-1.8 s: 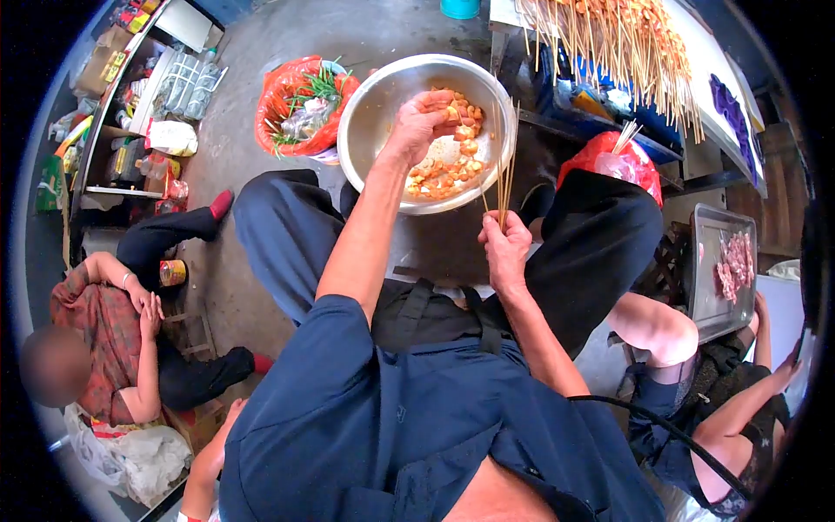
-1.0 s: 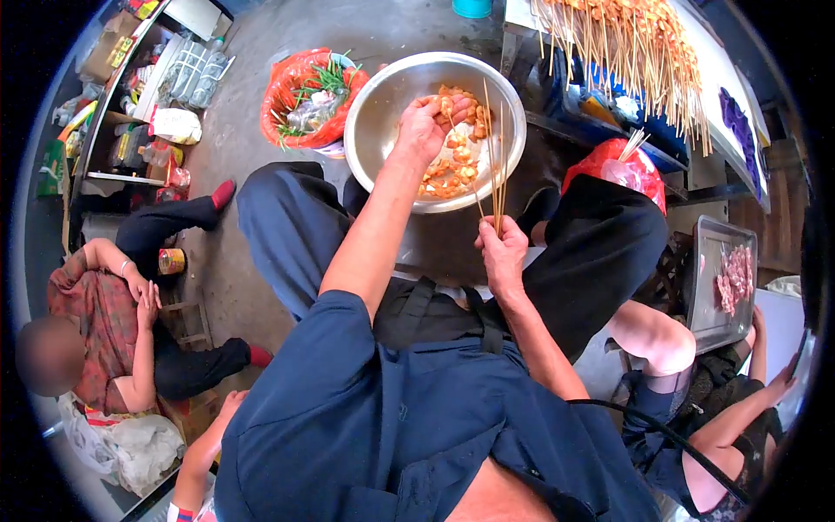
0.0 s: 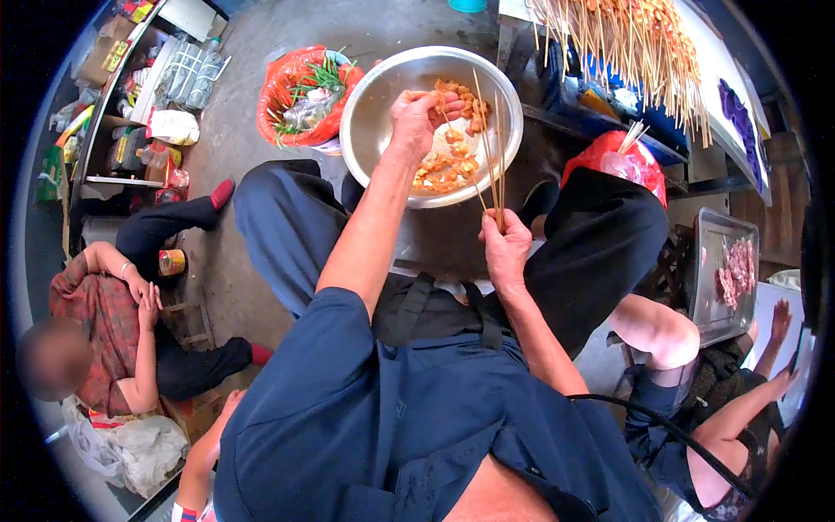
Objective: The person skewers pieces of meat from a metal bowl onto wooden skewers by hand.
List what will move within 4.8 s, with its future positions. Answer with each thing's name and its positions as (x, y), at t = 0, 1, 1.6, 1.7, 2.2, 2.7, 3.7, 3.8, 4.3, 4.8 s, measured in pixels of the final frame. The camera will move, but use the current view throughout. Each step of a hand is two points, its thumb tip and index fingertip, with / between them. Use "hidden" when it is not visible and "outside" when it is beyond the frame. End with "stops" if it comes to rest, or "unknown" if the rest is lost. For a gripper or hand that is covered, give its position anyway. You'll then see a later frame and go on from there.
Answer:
bunch of bare wooden skewers: (494, 157) (511, 156) (492, 147) (512, 138) (770, 116) (729, 89) (527, 157) (527, 158) (527, 154) (516, 166)
wooden skewer with meat: (466, 157) (477, 153) (450, 135) (455, 115) hidden (723, 31) hidden hidden hidden hidden
left hand: (437, 93)/(439, 92) (471, 118)/(464, 112) (427, 83)/(430, 77) (412, 77)/(420, 73) (441, 96)/(443, 94) (450, 101)/(449, 98) (476, 110)/(475, 99) (475, 112)/(473, 103) (460, 127)/(457, 119) (459, 131)/(461, 124)
right hand: (487, 215)/(483, 219) (487, 206)/(485, 207) (479, 215)/(476, 216) (493, 209)/(489, 210) (714, 142)/(708, 140) (721, 99)/(716, 105) (512, 215)/(505, 214) (511, 214)/(505, 212) (512, 214)/(506, 212) (508, 217)/(511, 216)

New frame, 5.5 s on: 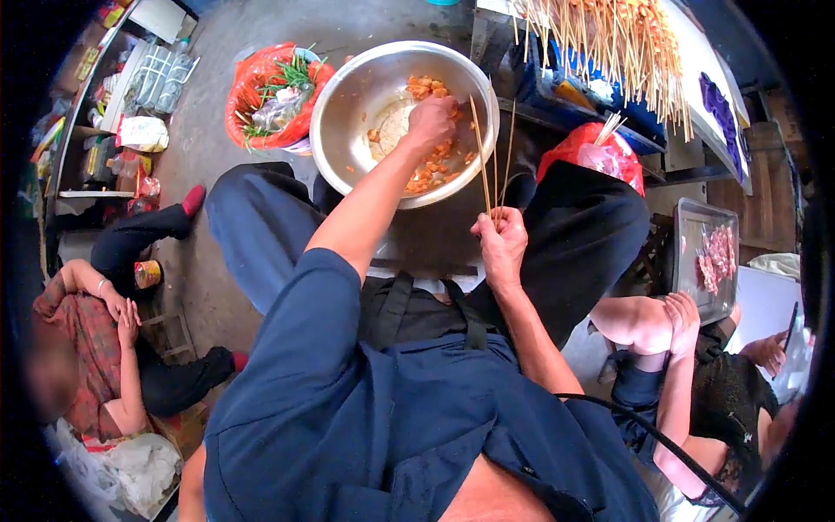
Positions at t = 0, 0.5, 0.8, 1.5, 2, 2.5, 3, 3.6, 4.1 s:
wooden skewer with meat: (481, 159) (482, 161) (471, 164) (466, 167) stops
left hand: (446, 117)/(450, 101) (444, 113)/(446, 108) (433, 106)/(438, 98) (425, 100)/(433, 97) (445, 107)/(453, 104) (429, 95)/(438, 92) (429, 95)/(430, 90) (435, 103)/(426, 99) (450, 110)/(438, 108)

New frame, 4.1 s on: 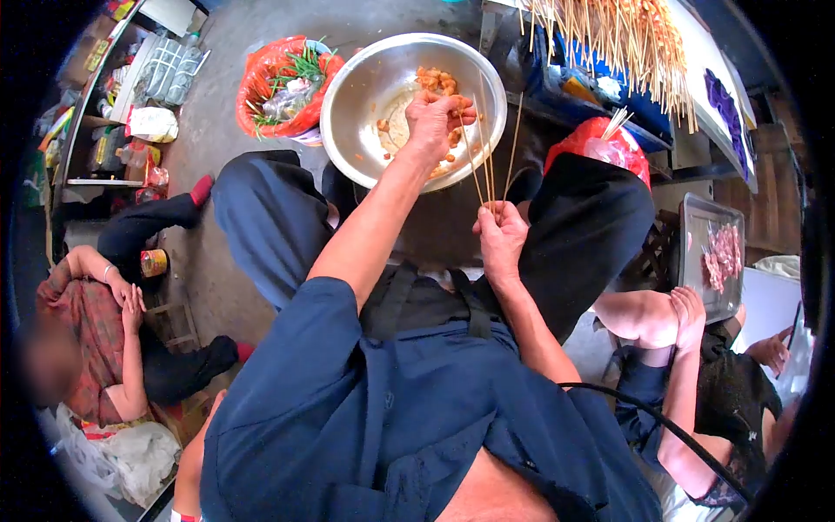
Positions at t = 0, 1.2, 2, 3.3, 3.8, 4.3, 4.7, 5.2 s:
bunch of bare wooden skewers: (493, 150) (488, 153) (489, 151) hidden (519, 140) (518, 142) (489, 143) (481, 146)
wooden skewer with meat: (471, 157) (462, 166) (466, 169) hidden (491, 154) (489, 157) (467, 155) (456, 154)
marinated meat piece: (457, 114) hidden hidden hidden (489, 146) (487, 152) (469, 156) (458, 158)
marinated meat piece: hidden hidden hidden hidden hidden (449, 110) (436, 90) (423, 81)
left hand: (458, 98)/(447, 97) (452, 102)/(451, 93) (457, 102)/(453, 87) (451, 101)/(459, 97) (455, 131)/(453, 120) (443, 115)/(447, 110) (430, 88)/(428, 80) (419, 79)/(417, 71)
right hand: (484, 208)/(482, 212) (472, 203)/(472, 208) (474, 205)/(474, 209) (475, 158)/(475, 160) (496, 195)/(494, 199) (495, 198)/(492, 202) (479, 203)/(478, 207) (474, 206)/(472, 210)

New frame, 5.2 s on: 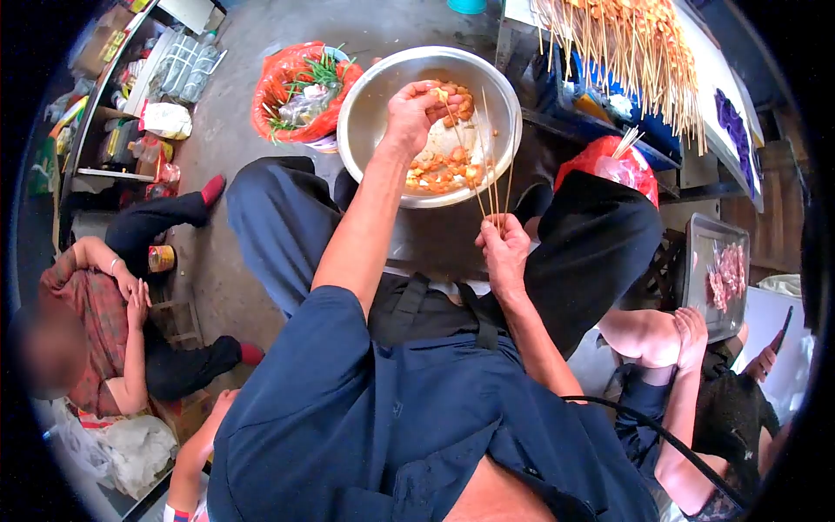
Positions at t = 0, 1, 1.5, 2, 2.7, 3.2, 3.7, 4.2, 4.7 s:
bunch of bare wooden skewers: (496, 163) (495, 165) (495, 167) (506, 157) (526, 159) (525, 160) (513, 160) (495, 160) (494, 160)
wooden skewer with meat: (471, 170) (469, 174) (472, 176) (483, 158) (500, 157) (500, 159) (485, 159) (467, 159) (466, 162)
marinated meat piece: (472, 174) (470, 178) (473, 180) (485, 162) (500, 160) (500, 162) (487, 166) (469, 169) (469, 170)
marinated meat piece: (441, 95) (442, 100) (452, 111) (479, 138) (498, 137) (496, 140) (481, 143) (460, 148) (460, 152)
marinated meat piece: hidden hidden hidden hidden hidden hidden (450, 106) (441, 93) (435, 89)
left hand: (437, 93)/(436, 85) (439, 93)/(433, 89) (456, 105)/(448, 102) (482, 132)/(470, 126) (457, 155)/(455, 149) (463, 152)/(468, 145) (446, 106)/(447, 97) (437, 91)/(441, 86) (432, 87)/(425, 85)
right hand: (486, 222)/(484, 226) (485, 224)/(483, 228) (485, 226)/(482, 230) (487, 207)/(485, 212) (501, 205)/(500, 209) (501, 208)/(500, 212) (493, 212)/(492, 215) (485, 218)/(481, 223) (484, 219)/(481, 223)

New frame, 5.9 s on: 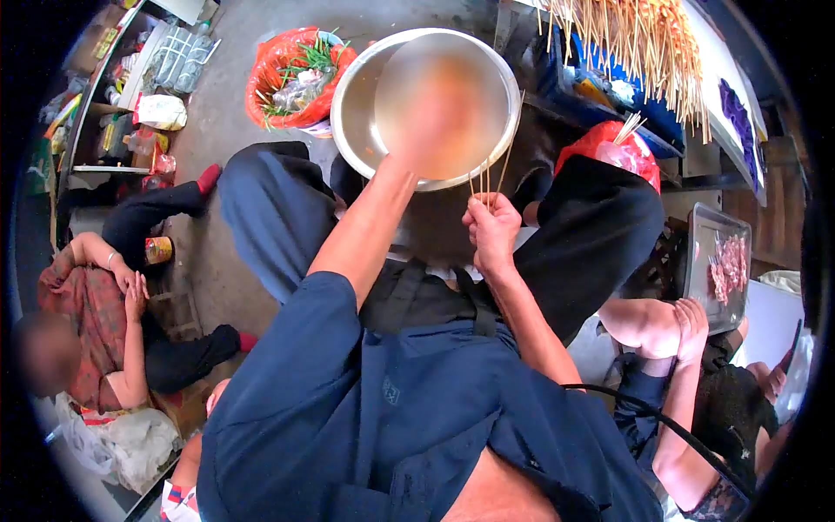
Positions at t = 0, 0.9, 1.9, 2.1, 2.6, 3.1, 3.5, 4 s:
bunch of bare wooden skewers: (493, 150) (518, 140) (489, 142) stops
wooden skewer with meat: (467, 157) (491, 146) (461, 140) (460, 140) (462, 138) stops
left hand: (464, 100)/(462, 96) (450, 109)/(444, 101) (431, 68)/(434, 68) (426, 62)/(437, 65) (421, 57)/(436, 59) (446, 75)/(440, 61) (433, 63)/(434, 59) (436, 64)/(452, 67)
right hand: (475, 198)/(474, 202) (496, 192)/(493, 196) (479, 201)/(476, 205) stops

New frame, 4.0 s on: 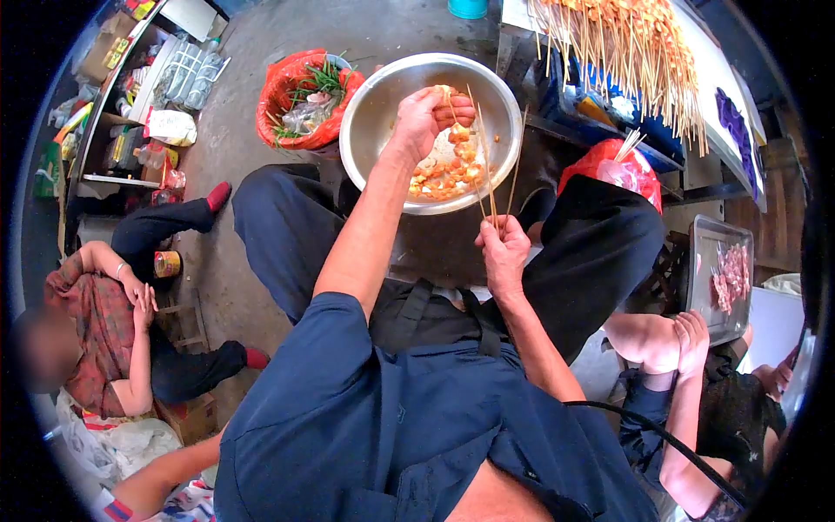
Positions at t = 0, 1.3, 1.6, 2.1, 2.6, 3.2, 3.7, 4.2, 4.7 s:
bunch of bare wooden skewers: (496, 166) (490, 169) (490, 172) (494, 167) (520, 150) (515, 120) (517, 132) (525, 138) (512, 151)
wooden skewer with meat: (468, 159) (459, 164) (460, 168) (469, 164) (487, 154) (479, 129) (488, 122) (489, 108) outside
marinated meat piece: (472, 171) (465, 180) (467, 182) (471, 174) hidden hidden (490, 122) (492, 108) hidden
marinated meat piece: (466, 151) (456, 160) (459, 164) (468, 155) hidden hidden (485, 109) (486, 92) hidden
marinated meat piece: (459, 133) (450, 144) (452, 146) (465, 137) hidden hidden (482, 95) (484, 75) hidden
marinated meat piece: (444, 94) (430, 101) (438, 110) (459, 121) hidden hidden (478, 79) (482, 60) hidden
left hand: (440, 90)/(455, 93) (431, 95)/(437, 94) (440, 103)/(441, 99) (463, 114)/(463, 109) (476, 112)/(474, 109) (490, 130)/(492, 128) (489, 127)/(493, 124) (492, 103)/(496, 100) outside
right hand: (486, 223)/(484, 227) (482, 227)/(481, 230) (482, 230)/(481, 234) (480, 224)/(480, 227) (497, 204)/(494, 207) (498, 179)/(496, 184) (497, 187)/(492, 196) (504, 191)/(496, 201) (497, 199)/(485, 212)

